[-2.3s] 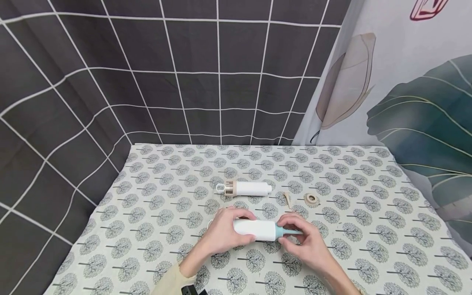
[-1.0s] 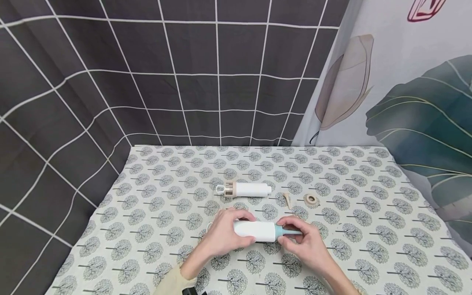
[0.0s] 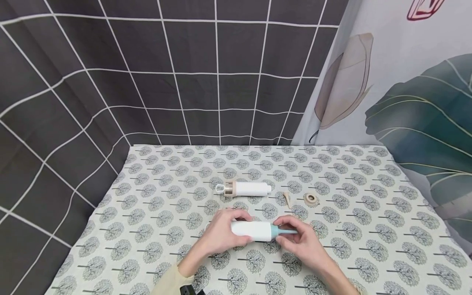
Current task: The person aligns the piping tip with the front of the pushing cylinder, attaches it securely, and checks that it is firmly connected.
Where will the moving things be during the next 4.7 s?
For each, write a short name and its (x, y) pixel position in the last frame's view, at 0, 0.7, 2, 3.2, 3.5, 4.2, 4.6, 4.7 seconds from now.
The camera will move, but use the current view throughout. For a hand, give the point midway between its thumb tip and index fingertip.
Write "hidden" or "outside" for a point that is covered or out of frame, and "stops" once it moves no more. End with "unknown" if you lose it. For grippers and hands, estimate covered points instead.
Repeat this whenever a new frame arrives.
white piping cylinder with teal plunger end: (246, 230) (233, 226) (222, 226) (217, 226) stops
teal nozzle with screw collar: (280, 231) (266, 226) (254, 225) (254, 226) (254, 226) hidden hidden hidden
left hand: (255, 234) (242, 227) (232, 226) (267, 194) (272, 195) (285, 197) stops
right hand: (278, 233) (289, 223) (300, 223) (313, 218) (315, 217) (318, 214) stops

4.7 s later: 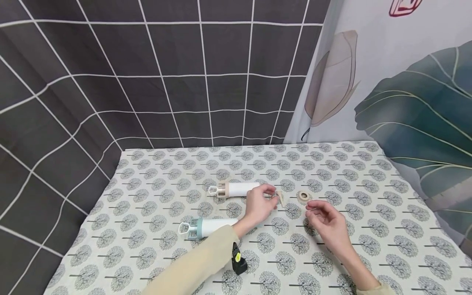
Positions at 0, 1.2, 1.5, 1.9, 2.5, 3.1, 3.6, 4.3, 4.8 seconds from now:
beige cone piping tip: (281, 197) (281, 197) (281, 196) (282, 199) (284, 202) (285, 204) (288, 205) stops
left hand: (281, 195) (284, 193) (284, 193) (285, 196) (287, 199) (287, 201) (290, 203) stops
right hand: (312, 211) (314, 212) (315, 212) (314, 211) (314, 200) (309, 197) stops

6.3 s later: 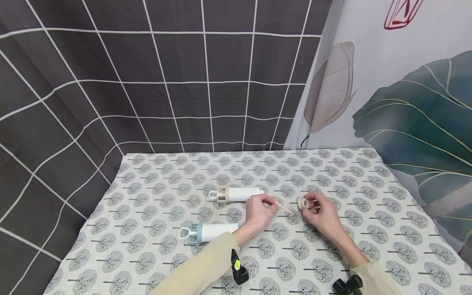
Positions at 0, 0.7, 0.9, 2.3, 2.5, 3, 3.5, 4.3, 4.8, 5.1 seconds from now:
beige cone piping tip: (282, 206) (278, 205) (276, 206) (267, 205) (266, 206) (265, 207) (272, 211) (275, 213) stops
beige screw collar ring: (303, 203) (298, 207) (296, 207) (279, 210) (277, 210) (273, 210) (270, 211) stops
left hand: (280, 206) (276, 205) (274, 206) (263, 208) (263, 208) (262, 210) (265, 211) (268, 215) stops
right hand: (307, 206) (301, 209) (300, 210) (283, 214) (281, 214) (277, 214) (274, 215) stops

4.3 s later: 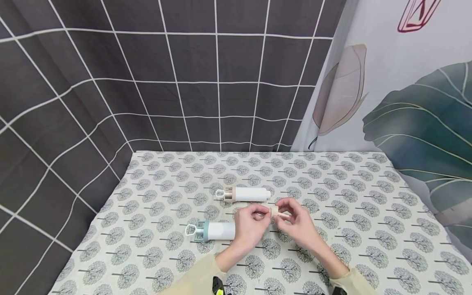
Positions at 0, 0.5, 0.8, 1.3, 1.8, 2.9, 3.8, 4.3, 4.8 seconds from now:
left hand: (274, 215) (274, 217) (275, 217) (275, 216) (274, 215) (263, 205) (248, 191) stops

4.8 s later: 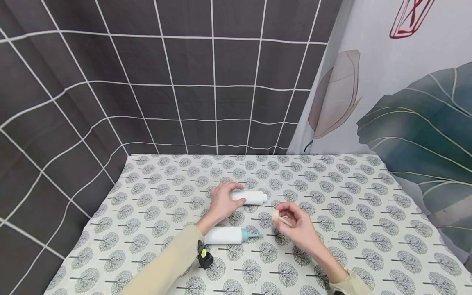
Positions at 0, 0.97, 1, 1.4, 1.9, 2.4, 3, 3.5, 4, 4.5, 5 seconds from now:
white piping cylinder with beige plunger end: (242, 197) (242, 197) (242, 197) (242, 197) (241, 199) (238, 200) (239, 206) (239, 210) (239, 213) (239, 216) (240, 217)
left hand: (248, 194) (249, 197) (249, 197) (249, 198) (247, 200) (245, 201) (246, 207) (245, 212) (245, 216) (245, 219) (246, 219)

